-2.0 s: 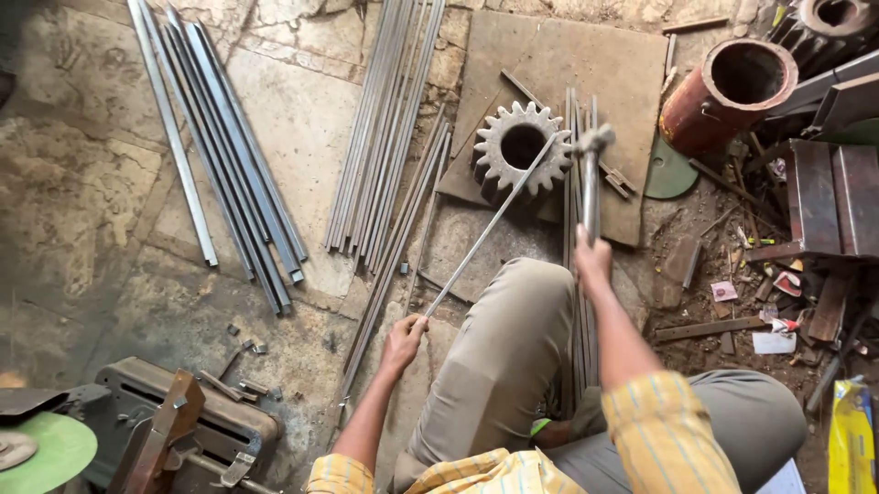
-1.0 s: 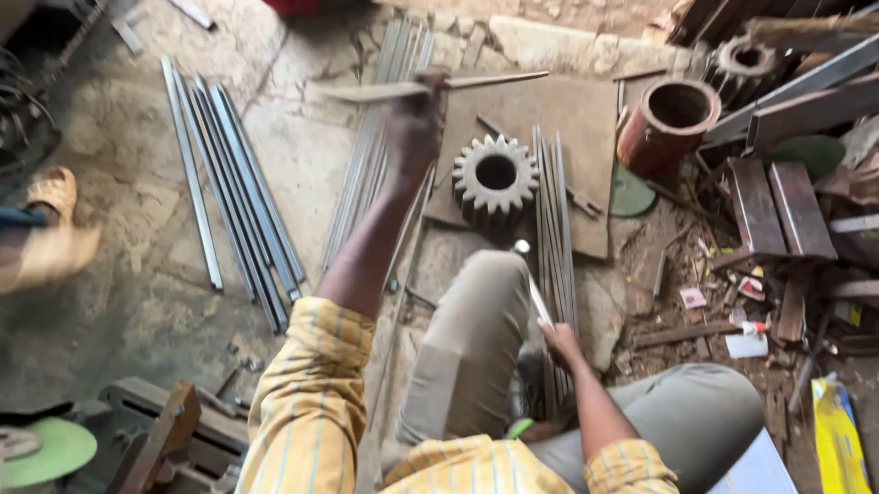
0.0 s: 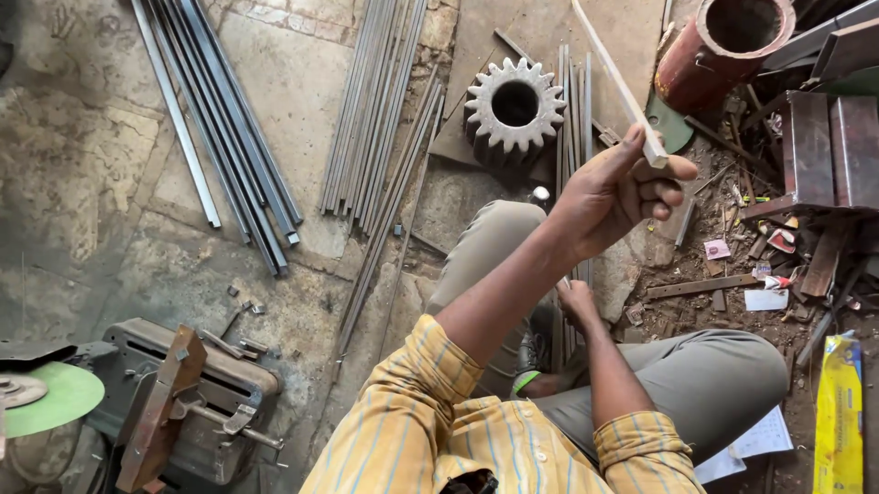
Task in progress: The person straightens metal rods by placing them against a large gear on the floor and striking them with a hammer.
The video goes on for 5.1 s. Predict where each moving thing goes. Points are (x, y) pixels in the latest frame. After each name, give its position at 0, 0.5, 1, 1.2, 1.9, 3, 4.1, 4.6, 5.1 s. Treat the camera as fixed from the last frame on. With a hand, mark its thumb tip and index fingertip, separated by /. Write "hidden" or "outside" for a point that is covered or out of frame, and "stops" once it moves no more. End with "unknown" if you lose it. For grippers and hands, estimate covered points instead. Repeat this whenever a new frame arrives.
thin square metal rod: (618, 80) (618, 74) (612, 68) (613, 70) (548, 110) (482, 202) (468, 217) (462, 228) (486, 199)
metal-handled hammer: (543, 202) (542, 201) (542, 200) (543, 198) hidden (573, 123) (580, 48) (576, 165) (605, 154)
left hand: (631, 128)/(672, 162) (631, 114)/(675, 122) (619, 101)/(659, 117) (623, 96)/(670, 143) (543, 128)/(567, 134) (411, 322)/(412, 333) (394, 340)/(396, 365) (402, 340)/(390, 334) (482, 211)/(478, 208)
right hand: (556, 276)/(560, 299) (557, 283)/(561, 294) (557, 287)/(561, 291) (558, 282)/(560, 287) (558, 287)/(561, 294) (575, 173)/(572, 195) (578, 97)/(573, 136) (568, 225)/(580, 231) (608, 212)/(620, 208)

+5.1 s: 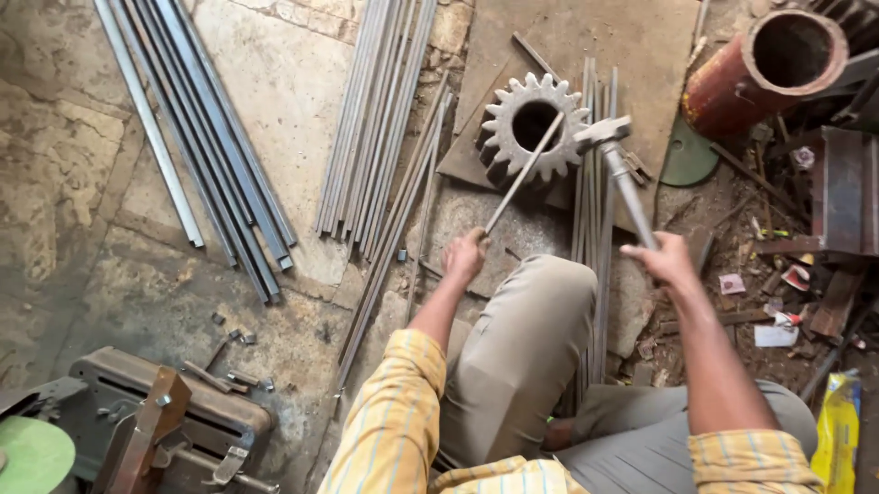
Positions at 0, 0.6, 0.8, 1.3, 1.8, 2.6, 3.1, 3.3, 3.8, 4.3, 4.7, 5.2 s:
thin square metal rod: (492, 222) (477, 221) (474, 230) (468, 237) (544, 159) (723, 155) (720, 160) (653, 165) (551, 151) (555, 143) (561, 131) (579, 158)
metal-handled hammer: (625, 185) (601, 150) (618, 187) (559, 249) (551, 235) (544, 225) (548, 231) (573, 217) (666, 165) (621, 151) (594, 171) (582, 193)
left hand: (487, 237)/(483, 231) (468, 251)/(466, 239) (470, 257)/(461, 243) (420, 339)/(406, 337) (522, 216)/(519, 227) (730, 211)/(754, 251) (725, 218)/(777, 244) (637, 213)/(681, 229) (482, 269)/(484, 277) (503, 236)/(501, 244) (513, 222)/(511, 230) (529, 268)/(534, 280)
right hand: (625, 248)/(637, 244) (639, 209)/(644, 198) (627, 260)/(640, 257) (572, 319)/(569, 319) (562, 317)/(564, 322) (570, 298)/(565, 312) (564, 312)/(563, 307) (567, 309)/(560, 308) (651, 249)/(635, 263) (615, 218)/(608, 227) (600, 225)/(593, 239) (589, 249)/(581, 265)

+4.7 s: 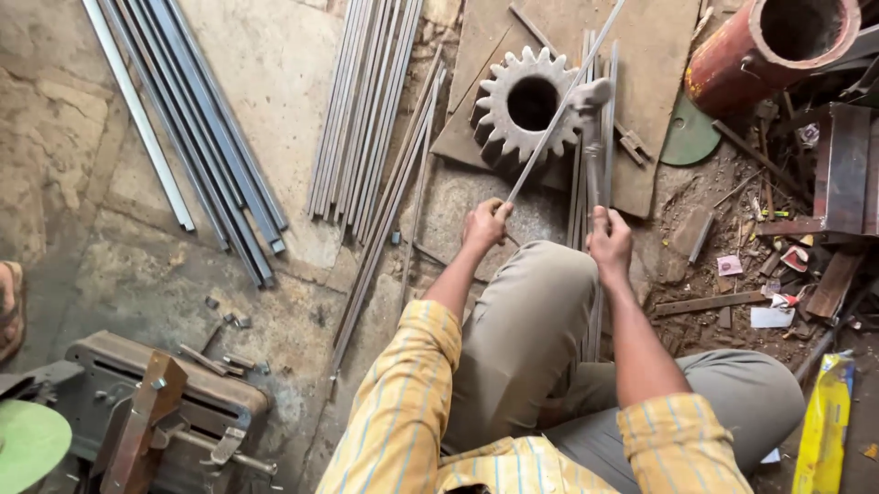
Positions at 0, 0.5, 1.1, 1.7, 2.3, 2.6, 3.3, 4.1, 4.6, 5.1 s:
thin square metal rod: (560, 110) (576, 135) (716, 127) (598, 139) (531, 143) (532, 144) (600, 156) (680, 146) (564, 112) (520, 159)
metal-handled hammer: (593, 151) (581, 175) (584, 167) (580, 129) (644, 129) (584, 142) (577, 146) (583, 170) (616, 161) (584, 148)
left hand: (511, 204)/(509, 212) (523, 247)/(529, 260) (708, 157)/(747, 190) (597, 161)/(610, 179) (459, 284)/(452, 279) (452, 293)/(444, 290) (580, 197)/(596, 222) (680, 181)/(723, 212) (496, 205)/(494, 221) (441, 262)/(436, 264)
right hand: (598, 206)/(591, 220) (587, 230)/(578, 247) (596, 240)/(588, 229) (592, 223)/(585, 238) (632, 209)/(618, 215) (591, 188)/(593, 200) (592, 226)/(581, 241) (583, 244)/(588, 235) (627, 216)/(603, 234) (592, 193)/(592, 215)

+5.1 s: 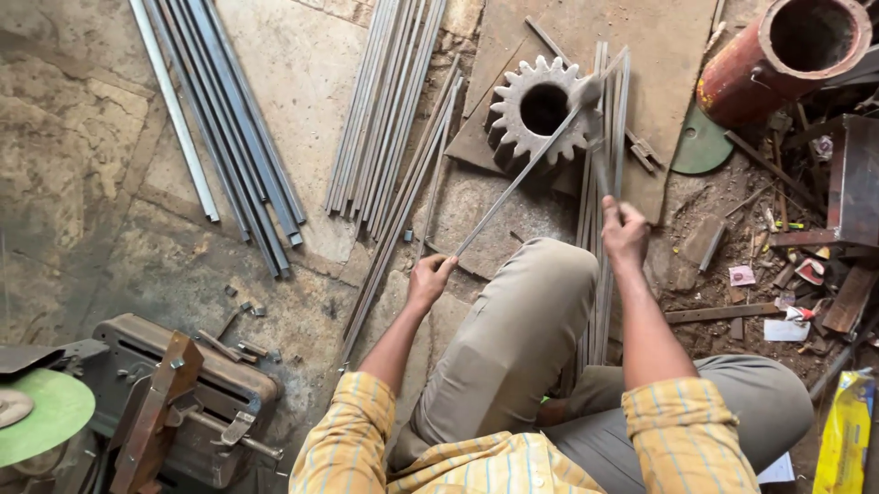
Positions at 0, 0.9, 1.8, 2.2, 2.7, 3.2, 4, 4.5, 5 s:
thin square metal rod: (536, 159) (531, 152) (711, 114) (717, 112) (716, 112) (591, 129) (570, 106) (564, 124) (573, 96)
metal-handled hammer: (599, 148) (603, 174) (599, 161) (600, 160) (600, 156) (605, 160) (605, 172) (595, 180) (593, 187)
left hand: (456, 258)/(450, 261) (464, 255)/(461, 260) (717, 171)/(770, 181) (726, 150)/(772, 221) (720, 149)/(760, 212) (573, 192)/(570, 212) (492, 224)/(485, 221) (492, 220)/(485, 216) (494, 209)/(487, 205)
right hand: (606, 192)/(606, 214) (608, 220)/(600, 230) (626, 229)/(606, 240) (622, 231)/(606, 239) (621, 224)/(608, 228) (609, 213)/(603, 229) (610, 210)/(609, 226) (604, 216)/(599, 232) (598, 233)/(596, 241)

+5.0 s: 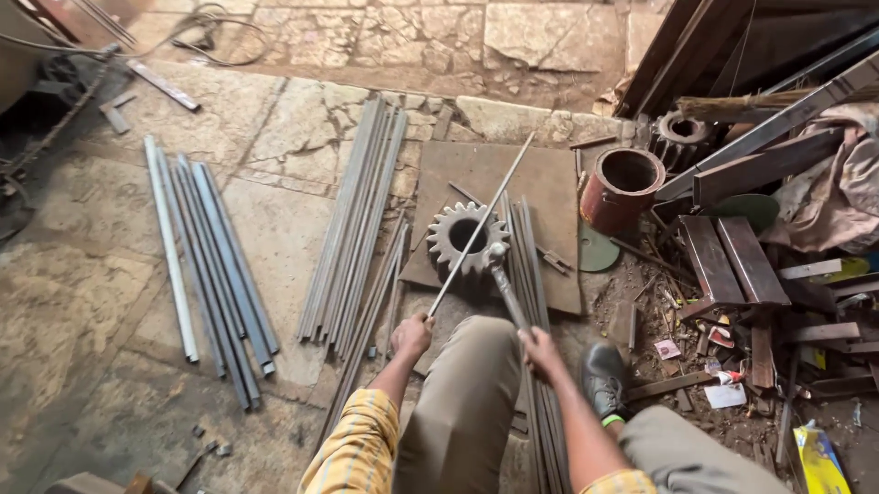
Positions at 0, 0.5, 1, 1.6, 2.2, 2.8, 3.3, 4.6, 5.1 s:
metal-handled hammer: (507, 291) (500, 310) (509, 303) (519, 341) stops
left hand: (432, 319)/(427, 318) (435, 304)/(430, 302) (429, 328)/(425, 324) (418, 336)/(412, 337) stops
right hand: (518, 328)/(520, 337) (511, 349)/(513, 345) (520, 340)/(517, 352) (520, 361)/(525, 378) (523, 365)/(526, 380) stops

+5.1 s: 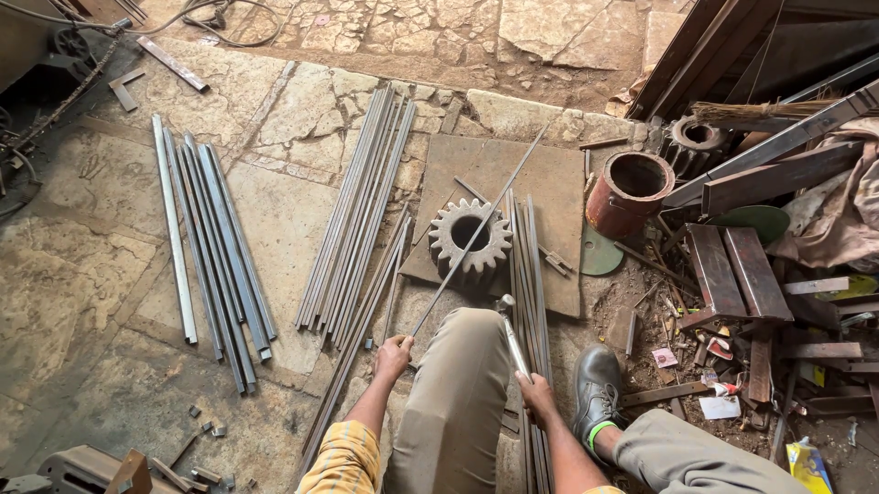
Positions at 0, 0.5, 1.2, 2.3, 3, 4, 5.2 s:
thin square metal rod: (475, 236) (471, 238) (470, 245) (529, 201) (504, 216) (476, 249) (477, 257)
metal-handled hammer: (514, 339) (511, 340) (510, 347) (491, 320) hidden (507, 270) (516, 291)
left hand: (412, 336)/(409, 337) (410, 337)/(406, 338) (425, 324)/(426, 337) (549, 242)/(566, 256) (509, 247)/(549, 254) (444, 347)/(438, 351) (478, 276)/(478, 288)
right hand: (518, 369)/(520, 384) (517, 372)/(519, 384) (515, 381)/(515, 396) (509, 403)/(508, 414) (505, 415)/(506, 403) (518, 311)/(524, 328) (532, 327)/(531, 357)

